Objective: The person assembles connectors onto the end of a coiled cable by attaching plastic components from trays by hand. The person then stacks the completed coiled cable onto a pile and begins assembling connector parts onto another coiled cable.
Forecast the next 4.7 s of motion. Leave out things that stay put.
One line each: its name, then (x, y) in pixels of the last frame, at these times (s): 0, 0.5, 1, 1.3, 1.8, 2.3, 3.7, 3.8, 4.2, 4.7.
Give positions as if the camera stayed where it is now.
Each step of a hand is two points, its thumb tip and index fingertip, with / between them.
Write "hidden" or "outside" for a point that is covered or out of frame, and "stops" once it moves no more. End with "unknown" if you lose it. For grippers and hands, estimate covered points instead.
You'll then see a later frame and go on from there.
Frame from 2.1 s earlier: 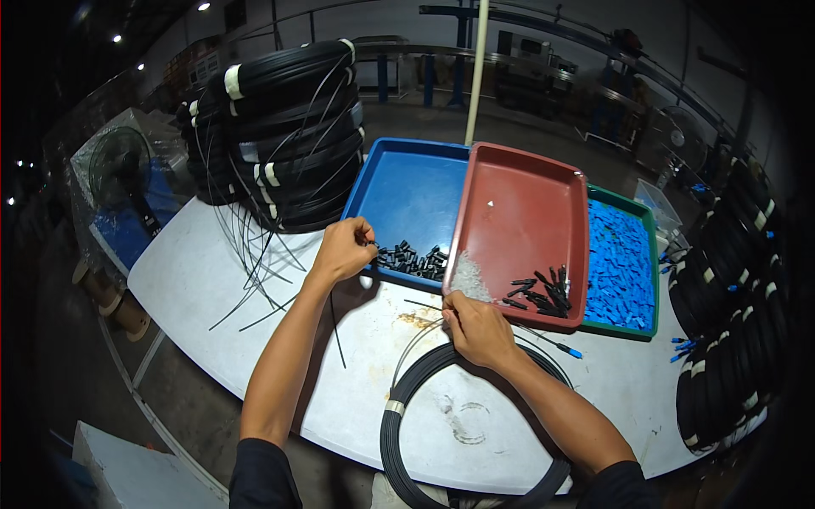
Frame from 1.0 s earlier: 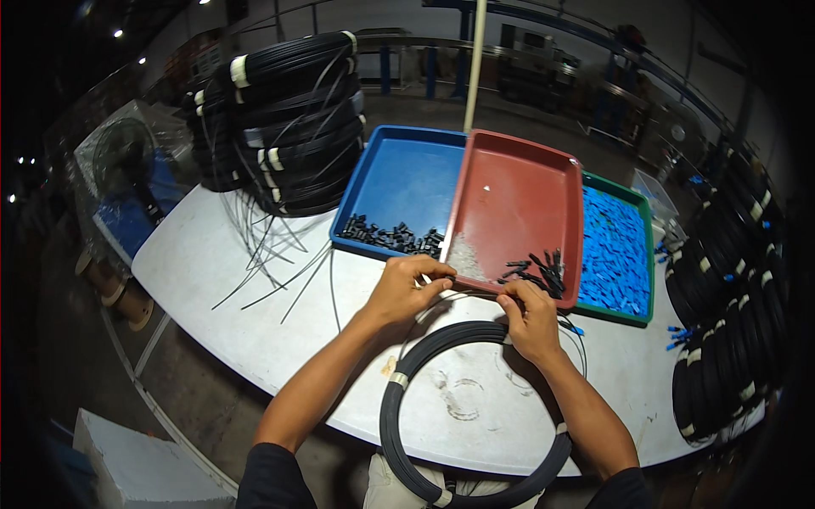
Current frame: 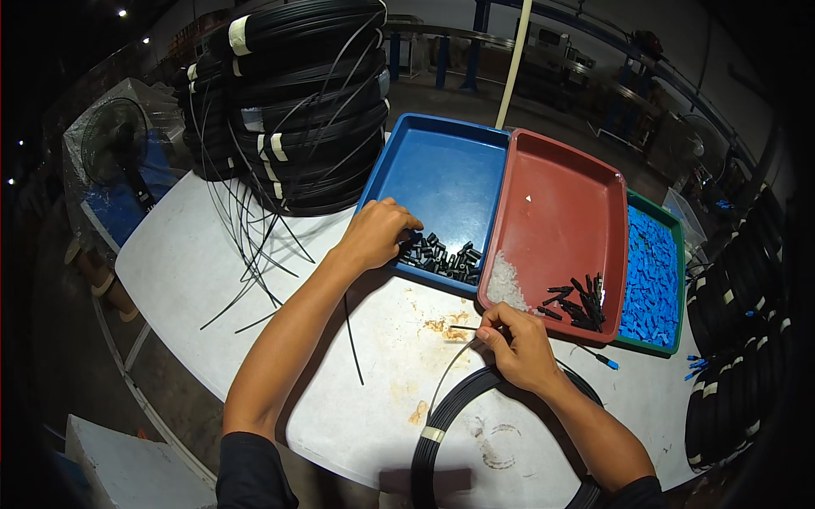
coiled black cable: (507, 445) (507, 446) (508, 444) (507, 443) (508, 442) (507, 450) (544, 464) (546, 463) stops
short black connector boot: hidden hidden hidden hidden hidden (455, 238) (564, 343) (567, 346) stops
left hand: (405, 239)/(418, 229) (422, 239)/(435, 235) (416, 246)/(430, 244) (427, 245)/(429, 241) (432, 250)/(445, 244) (459, 242)/(456, 231) (556, 348)/(562, 335) (557, 352)/(566, 339) (558, 356)/(566, 344) (557, 357)/(566, 347)
right hand: (482, 331)/(488, 329) (481, 334)/(485, 330) (478, 334)/(484, 331) (478, 335)/(483, 331) (477, 334)/(482, 331) (470, 333)/(475, 329) (594, 351)/(596, 354) (594, 354)/(595, 356) (596, 357)/(597, 360) (597, 360)/(599, 364)

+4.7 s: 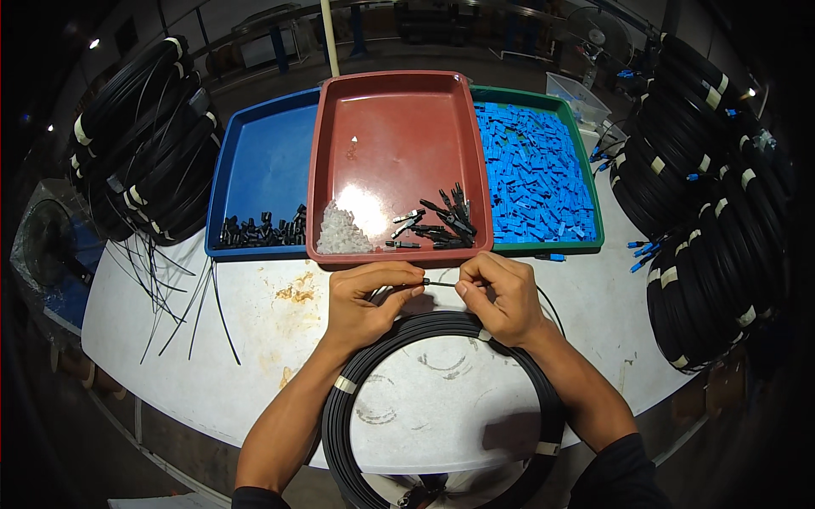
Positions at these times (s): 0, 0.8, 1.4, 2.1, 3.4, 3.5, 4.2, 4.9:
short black connector boot: (424, 281) (435, 290) (435, 303) hidden hidden hidden hidden hidden
left hand: (417, 291)/(419, 278) (422, 298)/(424, 286) (426, 310)/(427, 300) (377, 229)/(379, 219) (408, 190)/(433, 182) (405, 202)/(429, 198) (416, 167)/(418, 142) (383, 246)/(394, 240)
right hand: (462, 282)/(470, 286) (459, 289)/(464, 287) (441, 311)/(440, 297) (437, 313)/(436, 307) (439, 316)/(438, 311) stops

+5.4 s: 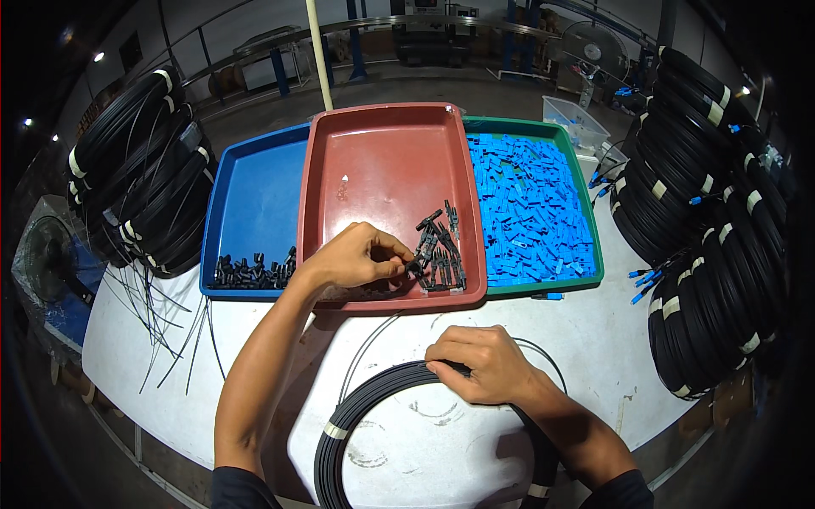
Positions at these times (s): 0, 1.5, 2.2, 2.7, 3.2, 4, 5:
long black connector body: (410, 266) (421, 330) (418, 349) (405, 332) (407, 333) (406, 341) (407, 347)
left hand: (398, 270)/(406, 265) (411, 340)/(407, 332) (414, 353)/(422, 335) (410, 342)/(418, 315) (415, 343)/(417, 318) (412, 349)/(402, 304) (415, 353)/(401, 309)
right hand: (433, 366)/(434, 361) (438, 349)/(439, 339) (435, 359)/(435, 350) (435, 356)/(435, 347) (434, 361)/(431, 350) (445, 345)/(441, 338) (443, 350)/(437, 345)

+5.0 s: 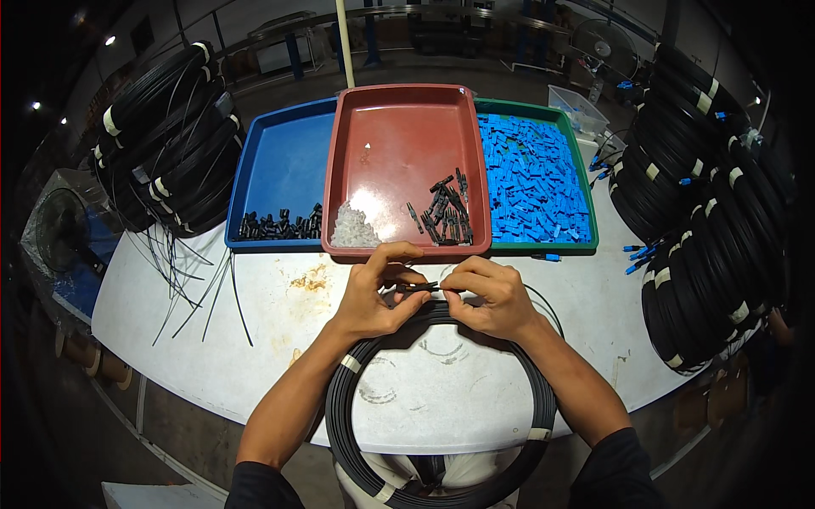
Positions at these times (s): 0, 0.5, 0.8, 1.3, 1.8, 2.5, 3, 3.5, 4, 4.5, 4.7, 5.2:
long black connector body: (419, 288) (424, 287) (428, 287) (430, 289) (430, 287) (429, 285) (433, 283) (432, 293) (441, 289) hidden hidden hidden
left hand: (426, 295)/(416, 252) (427, 295)/(417, 257) (427, 294)/(428, 280) (427, 297)/(429, 286) (429, 295)/(431, 282) (427, 290)/(431, 279) (429, 290)/(432, 277) (431, 297)/(437, 284) (432, 298)/(439, 288) (434, 303)/(441, 293) (435, 295)/(439, 284) (434, 296)/(439, 284)

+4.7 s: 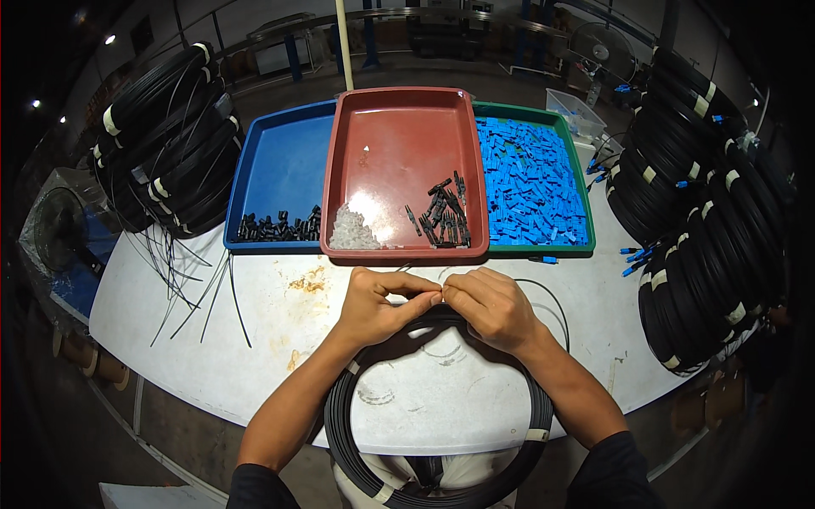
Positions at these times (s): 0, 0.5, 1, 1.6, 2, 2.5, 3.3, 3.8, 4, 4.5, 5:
left hand: (433, 298)/(437, 286) (432, 298)/(436, 287) (432, 299)/(435, 287) (430, 302)/(437, 292) (432, 304)/(437, 292) (425, 290)/(428, 265) (409, 283)/(406, 246) (409, 286)/(391, 262) (414, 289)/(401, 275) (312, 226)/(313, 216) (350, 227)/(351, 217)
right hand: (452, 299)/(455, 298) (451, 304)/(453, 298) (450, 302)/(453, 298) (450, 301)/(452, 296) (454, 298)/(453, 294) (452, 292)/(459, 285) (460, 303)/(438, 283) (456, 305)/(424, 286) (459, 302)/(428, 285) (475, 288)/(447, 273) (475, 286)/(447, 273)

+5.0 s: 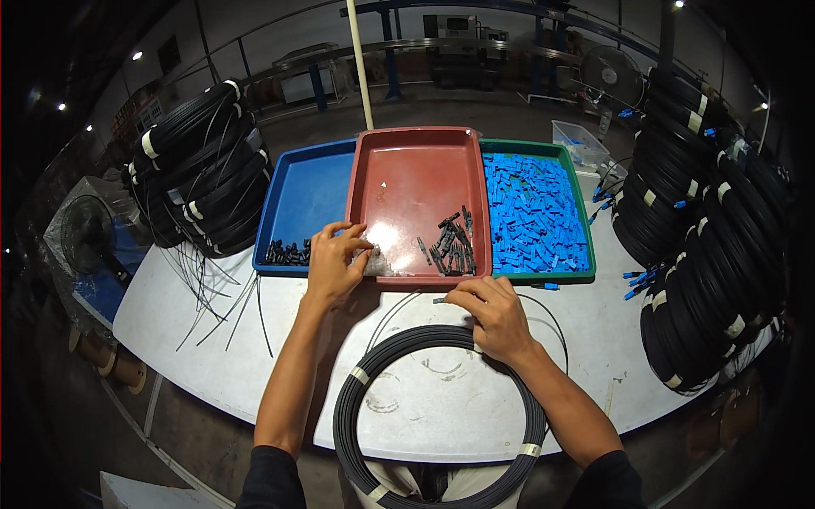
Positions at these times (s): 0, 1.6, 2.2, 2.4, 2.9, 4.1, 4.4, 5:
long black connector body: (442, 300) hidden (450, 298) (451, 292) (455, 288) (449, 297) stops
small clear plastic cap: hidden hidden (383, 234) (393, 237) (425, 281) (438, 299) stops
left hand: (367, 255)/(369, 246) (379, 251)/(389, 242) (383, 239)/(384, 232) (393, 242)/(390, 236) (421, 285)/(421, 277) (433, 306)/(435, 297) stops

